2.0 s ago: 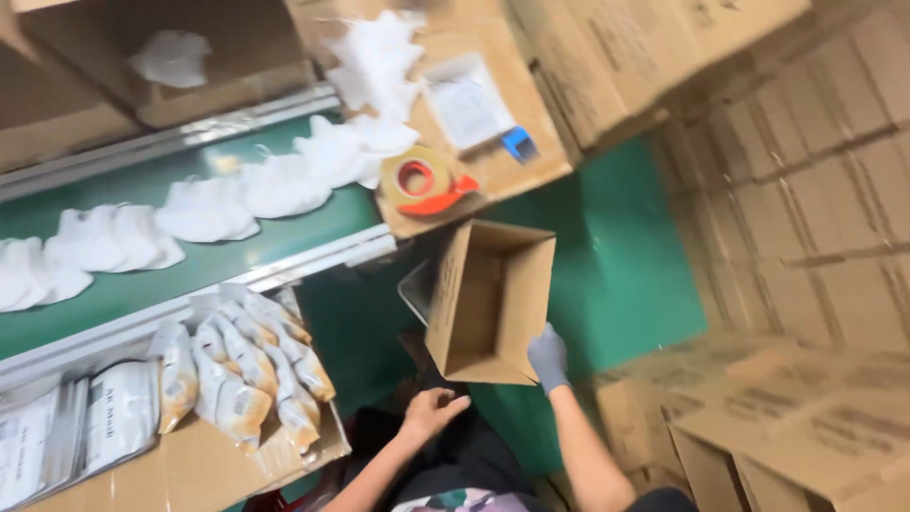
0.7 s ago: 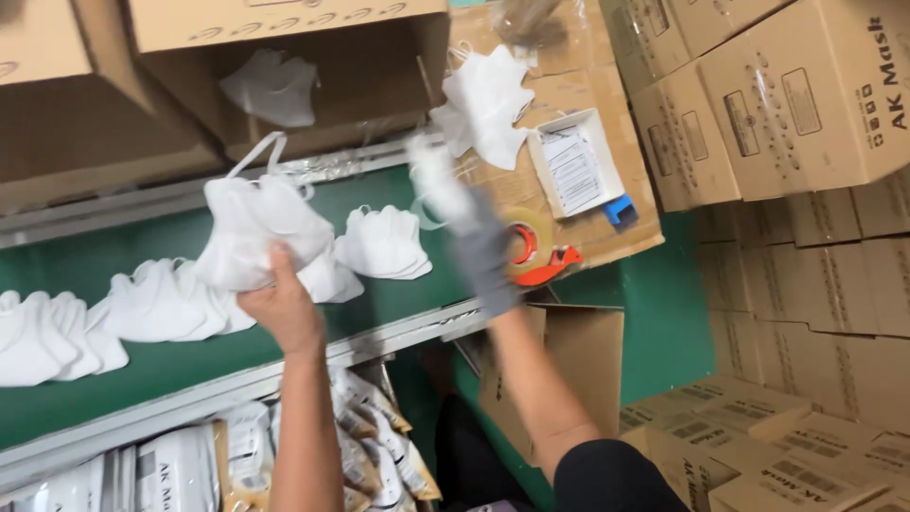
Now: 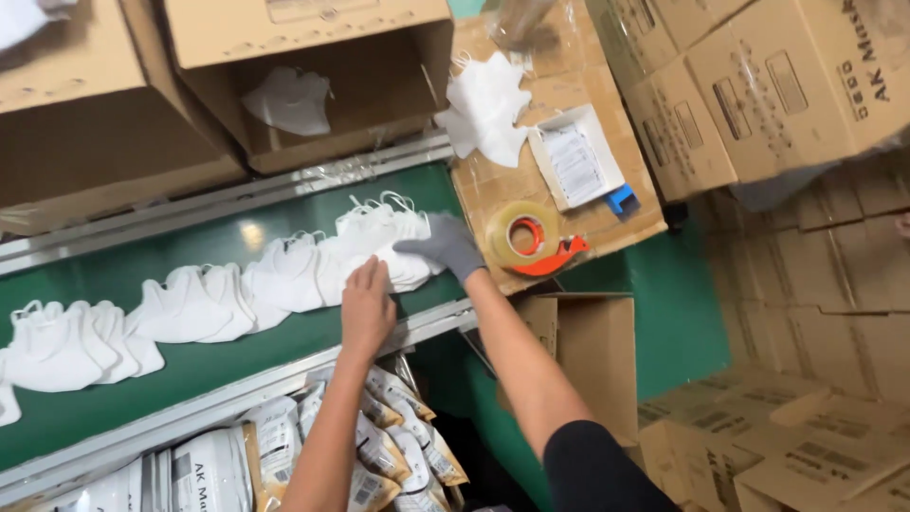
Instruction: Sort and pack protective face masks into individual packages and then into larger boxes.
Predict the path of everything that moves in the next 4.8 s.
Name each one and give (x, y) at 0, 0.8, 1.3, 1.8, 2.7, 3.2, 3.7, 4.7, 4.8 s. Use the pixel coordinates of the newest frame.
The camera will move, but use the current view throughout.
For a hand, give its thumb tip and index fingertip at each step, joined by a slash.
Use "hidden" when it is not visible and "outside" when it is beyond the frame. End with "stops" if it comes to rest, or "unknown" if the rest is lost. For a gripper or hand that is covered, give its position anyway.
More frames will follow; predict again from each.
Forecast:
bunch of white masks: (377, 249) (414, 279) (448, 287) (371, 282) (382, 330) (79, 57) (12, 83) outside outside
bunch of white masks: hidden hidden hidden hidden (423, 256) (423, 256) (423, 256) (352, 258) (290, 293)
left hand: (389, 300)/(384, 263) (391, 308)/(380, 271) (434, 310)/(430, 272) (356, 290)/(344, 278) (364, 337)/(368, 315) (48, 68)/(27, 13) (123, 87)/(99, 60) (304, 339)/(295, 317) (314, 343)/(301, 322)
right hand: (396, 250)/(411, 231) (432, 292)/(435, 232) (446, 301)/(439, 251) (453, 251)/(462, 225) (390, 335)/(390, 300) (473, 296)/(476, 273) (505, 224)/(511, 213) (364, 263)/(378, 243) (322, 283)/(336, 254)

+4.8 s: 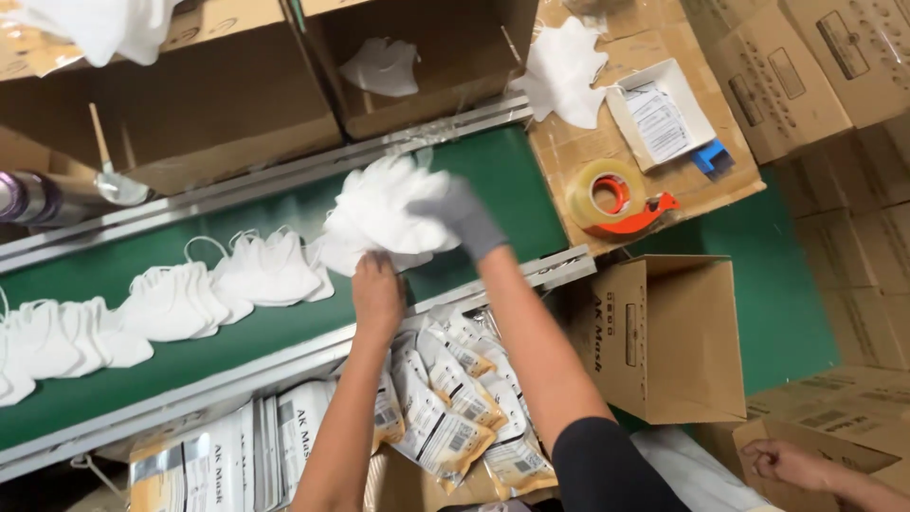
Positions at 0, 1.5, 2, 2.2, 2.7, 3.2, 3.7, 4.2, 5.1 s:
bunch of white masks: (391, 209) (374, 257) (353, 267) (356, 292) (371, 306) (349, 380) (325, 273) (289, 410) (258, 486)
left hand: (397, 279)/(386, 259) (361, 279)/(341, 248) (350, 289)/(312, 255) (366, 319)/(311, 253) (354, 294)/(343, 286) (308, 366)/(307, 339) (284, 426)/(256, 412) (267, 449)/(261, 446) (258, 458)/(252, 456)
right hand: (414, 209)/(422, 190) (411, 238)/(405, 204) (377, 283)/(370, 247) (388, 289)/(373, 238) (408, 283)/(413, 224) (397, 276)/(396, 272) (339, 360)/(324, 319) (316, 374)/(311, 349) (287, 428)/(285, 416)

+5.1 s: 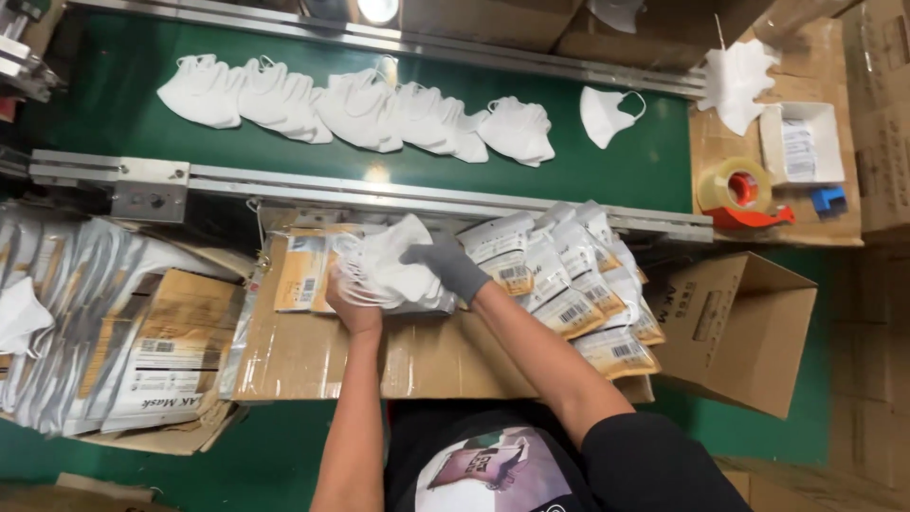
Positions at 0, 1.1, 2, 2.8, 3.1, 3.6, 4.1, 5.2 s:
bunch of white masks: (515, 131) (515, 131) (515, 131) (604, 79) (531, 99) (502, 89) (535, 101) (441, 126)
white and orange mask pouch: (334, 273) (482, 257) (490, 308) stops
left hand: (367, 267)/(364, 263) (462, 255)/(445, 235) (384, 282)/(372, 267) (508, 177)/(499, 152) (476, 177)/(471, 174) (495, 178)/(481, 162) (442, 141)/(420, 127) (431, 166)/(400, 130)
right hand: (407, 251)/(402, 246) (457, 258)/(457, 248) (651, 138)/(660, 159) (580, 116)/(581, 115) (531, 119)/(563, 120) (511, 113)/(516, 102) (529, 134)/(541, 124) (448, 162)/(450, 133)

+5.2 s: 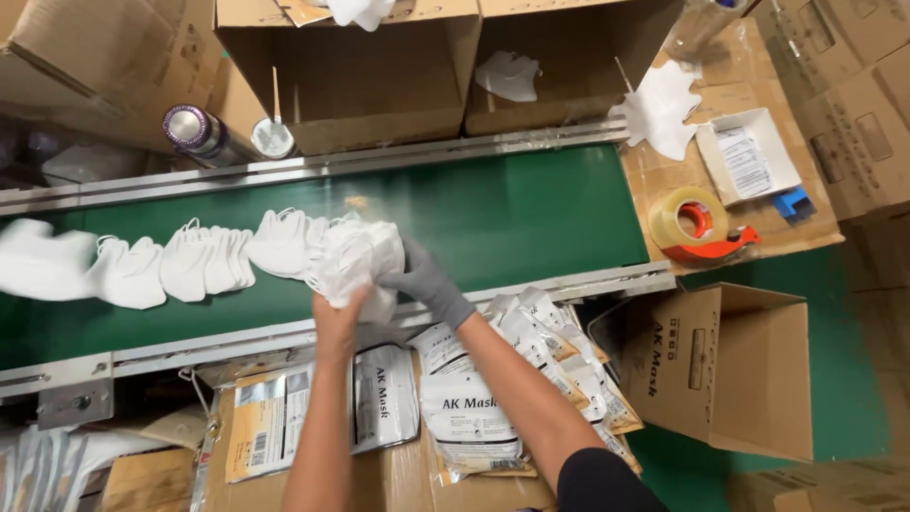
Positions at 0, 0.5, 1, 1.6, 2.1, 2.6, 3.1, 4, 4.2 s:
bunch of white masks: (358, 263) (360, 273) (425, 233) (313, 399) hidden hidden hidden hidden hidden
white and orange mask pouch: (277, 420) (277, 420) (261, 425) (269, 441) (316, 451) (342, 379) (342, 496) hidden hidden
left hand: (366, 289)/(327, 254) (373, 296)/(347, 260) (309, 411)/(300, 420) (323, 413)/(314, 400) (347, 395)/(347, 393) (359, 408)/(380, 404) (317, 418)/(315, 415) (432, 420)/(406, 382) (428, 426)/(402, 384)
right hand: (383, 279)/(380, 242) (366, 302)/(366, 239) (380, 300)/(387, 259) (338, 386)/(329, 379) (359, 395)/(369, 370) (377, 367)/(372, 348) (358, 434)/(366, 415) (458, 370)/(481, 356) (447, 385)/(462, 356)

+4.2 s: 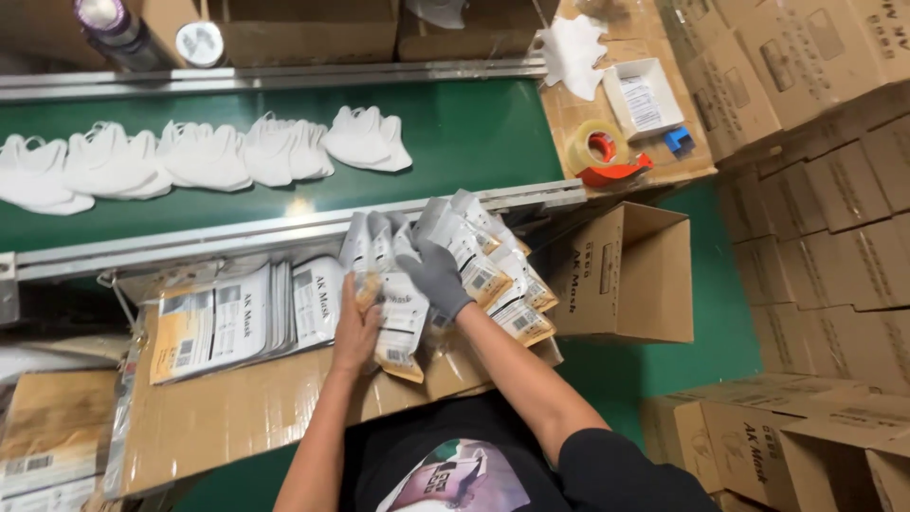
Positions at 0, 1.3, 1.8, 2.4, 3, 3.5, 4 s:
bunch of white masks: (367, 139) (367, 139) (367, 139) (367, 139) (377, 126) (285, 167) (366, 127)
bunch of filled mask pouches: (391, 292) (593, 275) (586, 274) (601, 283) stops
right hand: (397, 259)/(409, 243) (601, 265)/(599, 262) (573, 286)/(583, 267) (607, 184)/(609, 183) (368, 131)/(382, 124) (287, 152)/(303, 127) (346, 123)/(368, 90)

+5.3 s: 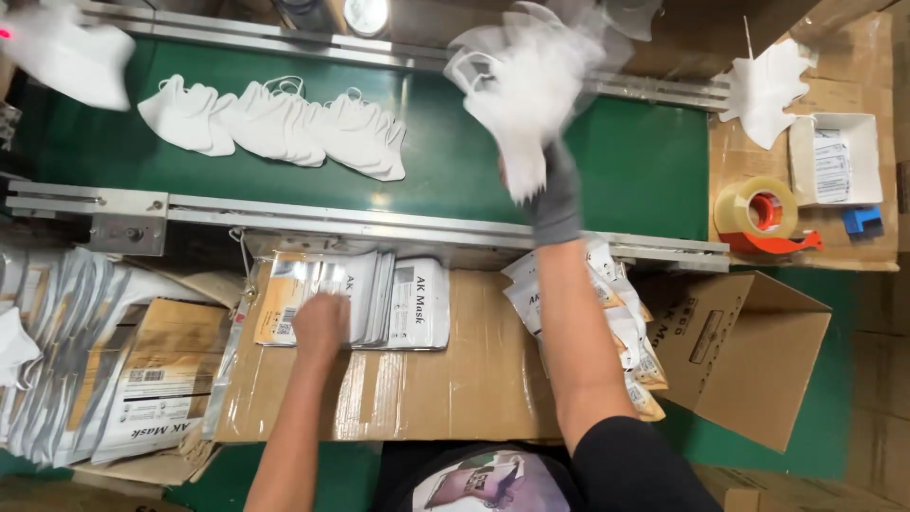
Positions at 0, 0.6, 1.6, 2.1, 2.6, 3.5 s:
bunch of white masks: (523, 100) (410, 274) hidden hidden hidden hidden
white and orange mask pouch: (313, 299) (305, 315) (345, 290) (401, 255) (424, 305) hidden
bunch of filled mask pouches: (604, 320) (604, 320) (604, 320) (604, 320) (604, 320) (551, 337)
left hand: (346, 294)/(340, 300) (352, 307)/(353, 304) (375, 299)/(373, 301) (398, 311)/(419, 296) (404, 293)/(401, 286) (527, 382)/(497, 325)
right hand: (480, 167)/(465, 147) (421, 280)/(426, 255) (388, 302)/(410, 275) (426, 292)/(428, 269) (465, 324)/(470, 310) (569, 316)/(574, 302)

